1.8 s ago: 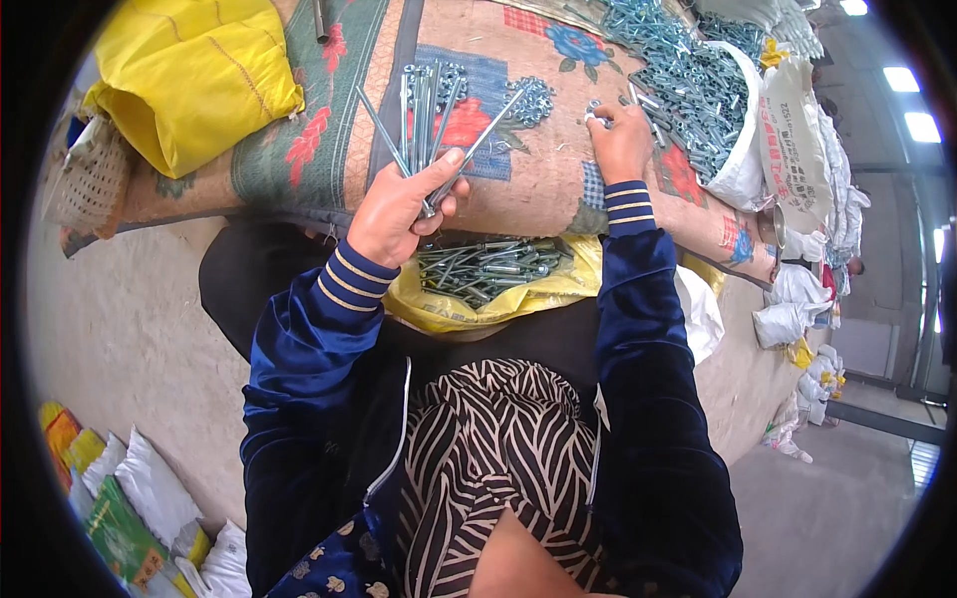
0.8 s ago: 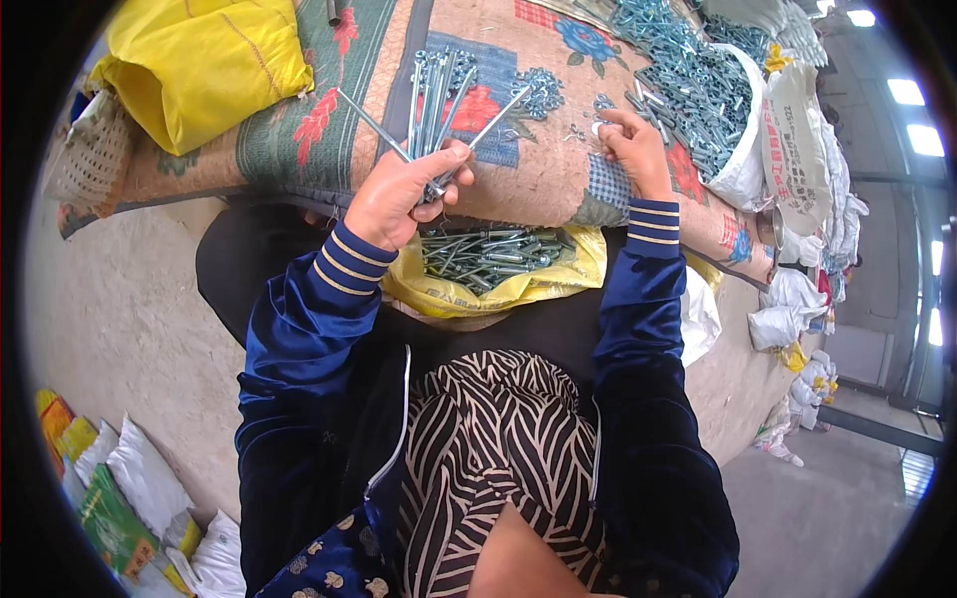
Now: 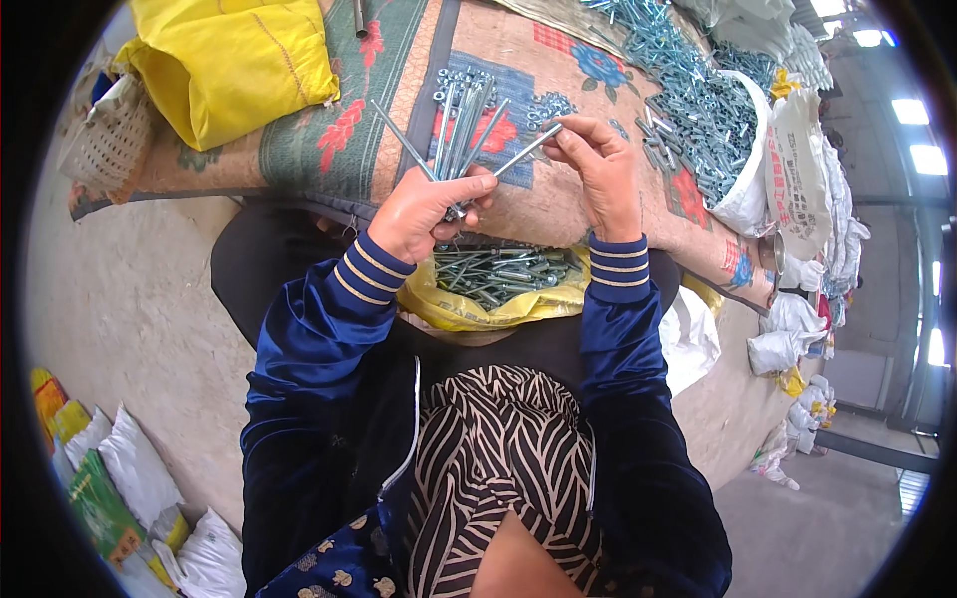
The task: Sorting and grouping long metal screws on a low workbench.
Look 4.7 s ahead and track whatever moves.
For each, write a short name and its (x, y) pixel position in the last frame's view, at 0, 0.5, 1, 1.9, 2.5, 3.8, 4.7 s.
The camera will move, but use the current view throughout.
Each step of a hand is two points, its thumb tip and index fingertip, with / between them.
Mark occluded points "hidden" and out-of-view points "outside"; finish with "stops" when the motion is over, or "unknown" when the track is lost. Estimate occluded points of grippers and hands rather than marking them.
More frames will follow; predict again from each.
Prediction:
bunch of long metal screws: (456, 149) (443, 143) (408, 127) (450, 146) (461, 148) (468, 147) (471, 155)
long metal screw with sleeve: (522, 154) (506, 143) (472, 107) (522, 153) (550, 142) (542, 151) hidden
left hand: (491, 180)/(488, 183) (481, 169)/(481, 175) (447, 142)/(448, 143) (484, 174)/(485, 176) (496, 180)/(494, 187) (494, 186)/(486, 182) (492, 189)/(488, 182)
right hand: (564, 134)/(555, 122) (556, 115)/(558, 95) (489, 112)/(494, 107) (568, 119)/(563, 114) (550, 135)/(529, 142) (559, 130)/(542, 122) (635, 169)/(636, 164)

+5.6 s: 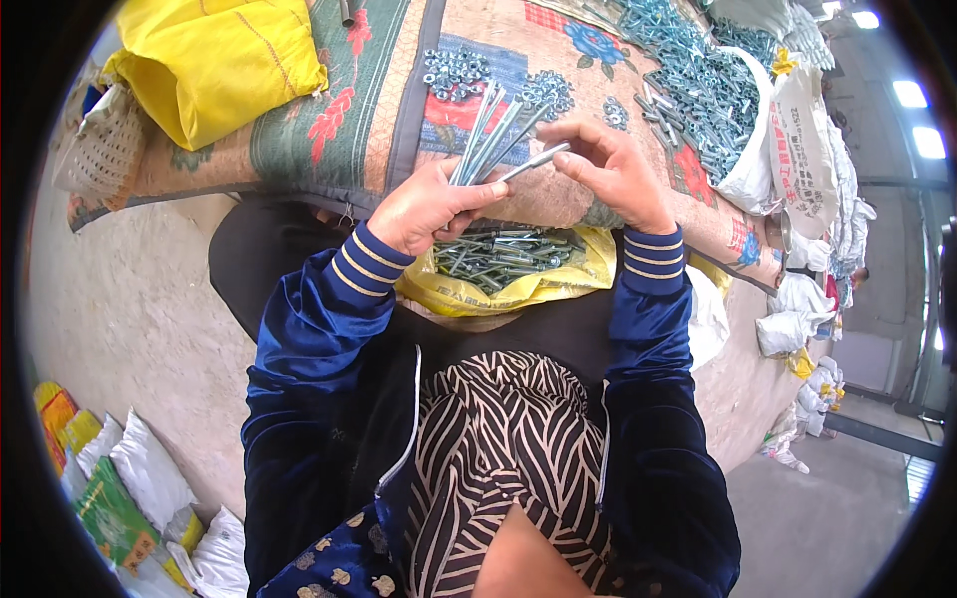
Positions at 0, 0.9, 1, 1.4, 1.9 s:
bunch of long metal screws: (481, 149) (439, 132) (445, 130) stops
long metal screw with sleeve: (526, 166) (492, 128) (497, 130) (508, 142) (501, 142)
left hand: (502, 185)/(504, 193) (472, 151)/(480, 158) (474, 152)/(482, 159) (484, 164)/(485, 168) (482, 158)/(487, 167)
right hand: (559, 150)/(545, 133) (609, 136)/(610, 130) (593, 139)/(595, 130) (579, 126)/(583, 122) (540, 119)/(540, 98)

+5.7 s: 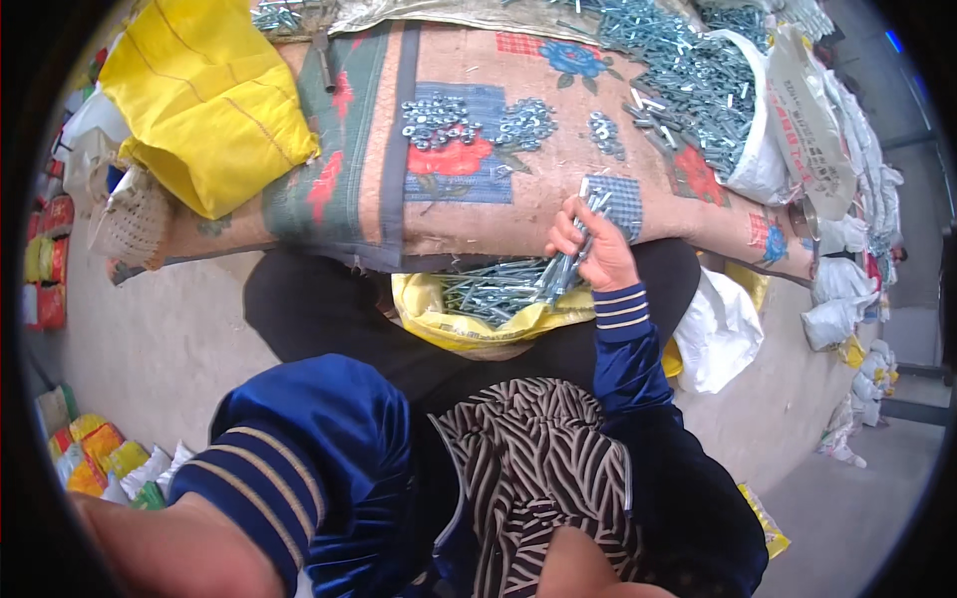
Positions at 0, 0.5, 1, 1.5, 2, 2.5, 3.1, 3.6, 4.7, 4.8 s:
bunch of long metal screws: (573, 247) (583, 241) (560, 191) (531, 179) (508, 188) (443, 157) (452, 156) (443, 158) (464, 161) (465, 163)
long metal screw with sleeve: hidden hidden hidden (556, 183) (525, 161) (493, 140) (521, 151) (515, 157) (533, 156) (536, 156)
right hand: (592, 203)/(581, 216) (596, 189)/(583, 202) (578, 130)/(559, 156) (545, 115)/(520, 132) (550, 120)/(528, 120) (522, 145)/(521, 134) (567, 122)/(562, 109) (509, 171)/(511, 159) (539, 142)/(539, 142) (539, 135)/(534, 133)

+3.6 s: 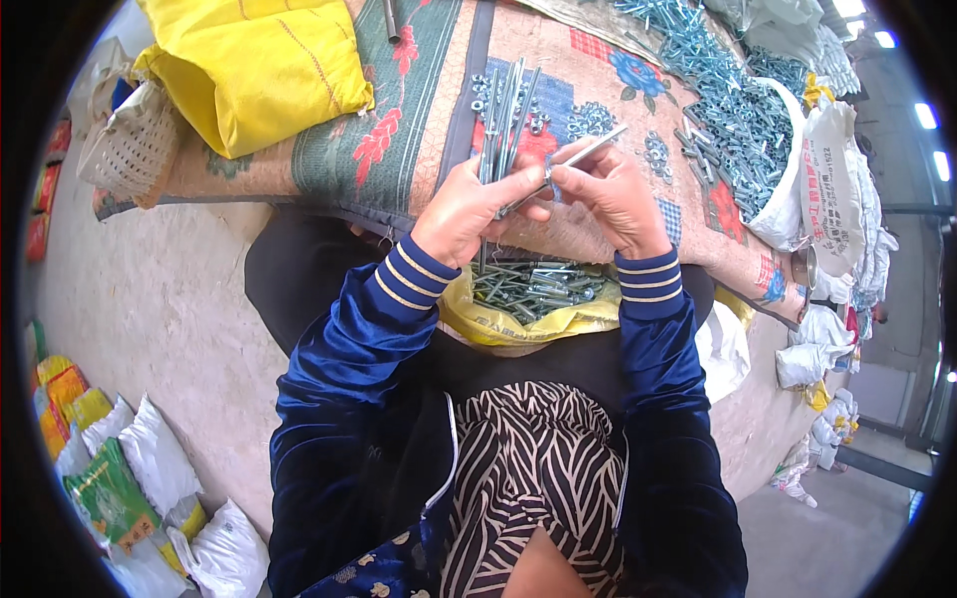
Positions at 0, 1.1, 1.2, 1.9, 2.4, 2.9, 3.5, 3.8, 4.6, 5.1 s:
bunch of long metal screws: (498, 142) (519, 149) (520, 151) (527, 153) (527, 163) (537, 135) (515, 180) (523, 171) stops
long metal screw with sleeve: (577, 157) (592, 158) (598, 159) (598, 161) (602, 165) hidden hidden hidden hidden hidden
long metal screw with sleeve: hidden hidden hidden hidden hidden hidden hidden (557, 161) (584, 191) (581, 203)
left hand: (544, 172)/(542, 176) (548, 189)/(543, 186) (548, 191)/(544, 189) (548, 193)/(542, 191) (550, 199)/(540, 201) (559, 193)/(547, 188) (535, 197)/(551, 203) (547, 200)/(560, 205) (548, 214)/(554, 212) (550, 222)/(553, 218)
right hand: (567, 170)/(568, 156) (600, 144)/(595, 143) (605, 139)/(595, 134) (578, 160)/(573, 160) (579, 175)/(582, 176) (538, 147)/(550, 148) (592, 216)/(596, 191) (683, 165)/(693, 151) (658, 150)/(646, 142) (634, 189)/(620, 172)

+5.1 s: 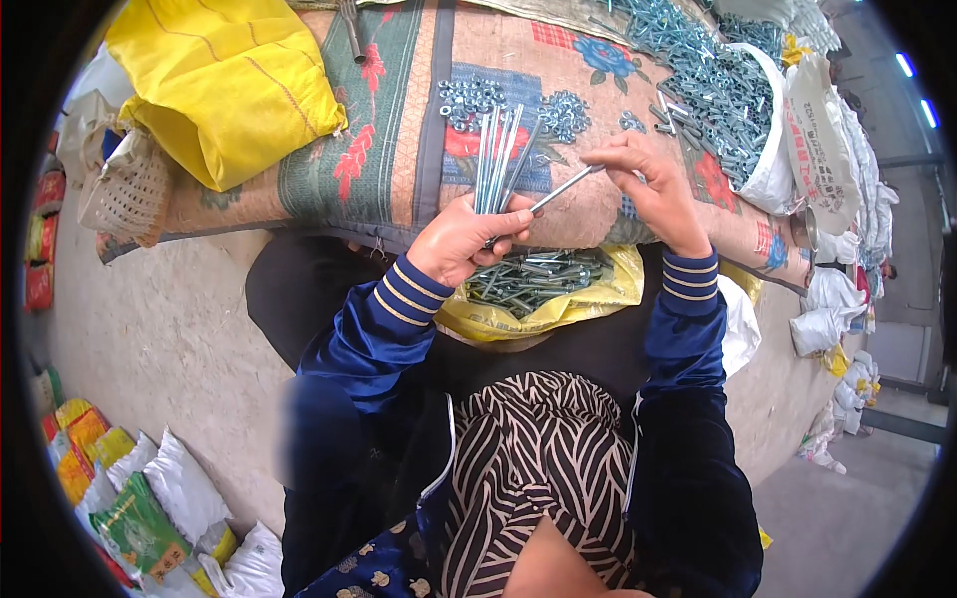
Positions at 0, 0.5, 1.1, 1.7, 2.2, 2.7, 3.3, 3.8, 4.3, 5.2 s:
bunch of long metal screws: (496, 172) (483, 166) (465, 160) (462, 152) (466, 154) (463, 151) (442, 148) (466, 152) (479, 156) (485, 153)
long metal screw with sleeve: (556, 193) (549, 171) (532, 153) (528, 151) (532, 162) (533, 158) (519, 142) (557, 166) stops
left hand: (527, 216)/(532, 212) (517, 193)/(526, 199) (503, 186)/(511, 193) (501, 180)/(508, 187) (507, 186)/(509, 190) (504, 181)/(507, 186) (488, 172)/(490, 172) (501, 175)/(514, 185) (516, 192)/(512, 188) (516, 196)/(510, 189)
right hand: (607, 172)/(590, 157) (600, 162)/(600, 155) (638, 139)/(641, 133) (608, 133)/(611, 132) (604, 126)/(603, 124) (571, 128)/(567, 119) (557, 108)/(552, 102) (543, 180)/(540, 164) (572, 149)/(566, 149) (570, 149)/(568, 144)

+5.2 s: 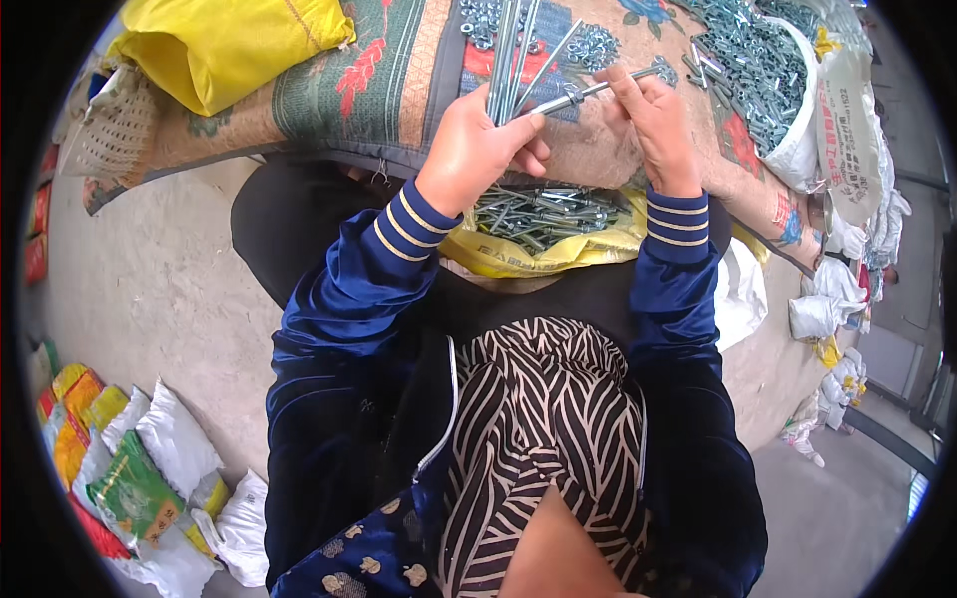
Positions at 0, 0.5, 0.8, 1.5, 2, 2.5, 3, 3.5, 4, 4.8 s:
bunch of long metal screws: (510, 72) (516, 86) (511, 86) (533, 105) (525, 99) (525, 86) (491, 82) (479, 72) (470, 75) (448, 70)
long metal screw with sleeve: (589, 91) (633, 110) hidden hidden hidden hidden hidden hidden hidden hidden
long metal screw with sleeve: hidden hidden (552, 80) (578, 118) (568, 112) (583, 112) (565, 89) (552, 72) (542, 73) (530, 53)
left hand: (542, 120)/(534, 114) (536, 122)/(535, 121) (535, 119)/(544, 124) (555, 148)/(559, 147) (553, 141)/(559, 140) (551, 122)/(561, 125) (526, 108)/(532, 118) (524, 104)/(529, 111) (518, 105)/(517, 108) (510, 92)/(508, 89)
right hand: (602, 81)/(598, 77) (601, 120)/(608, 111) (701, 86)/(702, 72) (641, 98)/(622, 78) (630, 93)/(630, 68) (610, 98)/(603, 84) (671, 98)/(676, 91) (610, 68)/(611, 58) (622, 77)/(624, 64) (551, 50)/(554, 37)

